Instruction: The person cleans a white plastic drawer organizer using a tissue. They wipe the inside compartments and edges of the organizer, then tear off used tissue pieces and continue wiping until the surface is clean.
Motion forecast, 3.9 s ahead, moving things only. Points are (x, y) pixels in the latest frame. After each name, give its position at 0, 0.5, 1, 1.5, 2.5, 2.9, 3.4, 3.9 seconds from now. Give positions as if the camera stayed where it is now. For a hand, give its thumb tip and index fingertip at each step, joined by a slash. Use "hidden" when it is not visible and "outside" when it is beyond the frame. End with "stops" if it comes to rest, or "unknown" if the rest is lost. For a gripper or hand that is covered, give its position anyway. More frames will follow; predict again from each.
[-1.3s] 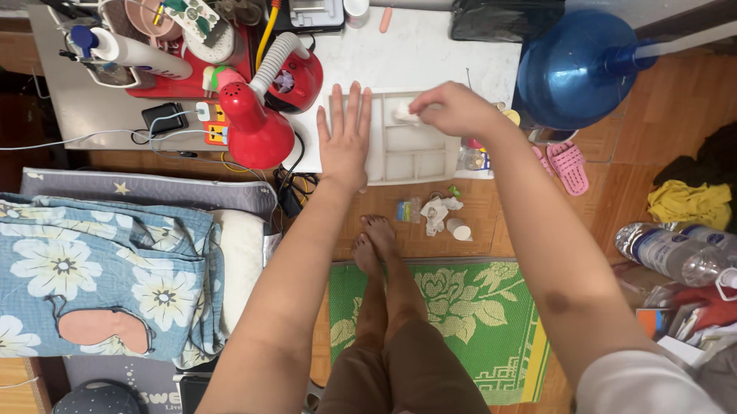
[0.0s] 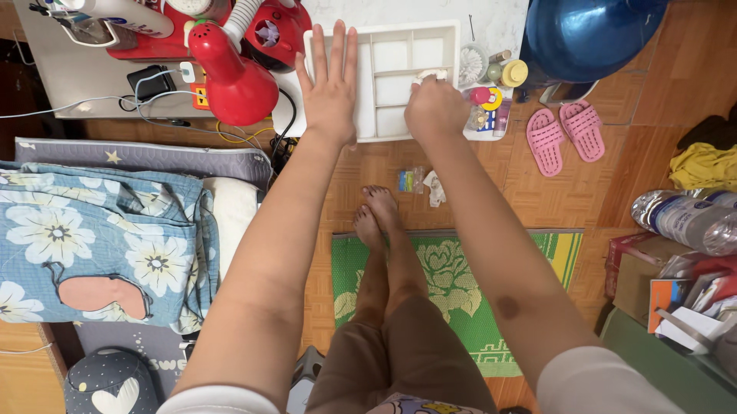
crumpled white tissue: (432, 76) (386, 79) (383, 79) (403, 91) (384, 90) (389, 86) (392, 94) (428, 82)
right hand: (418, 87)/(428, 92) (382, 100)/(381, 90) (385, 106)/(379, 92) (410, 114)/(417, 112) (391, 113)/(388, 81) (384, 110)/(383, 82) (387, 119)/(383, 98) (425, 109)/(430, 89)

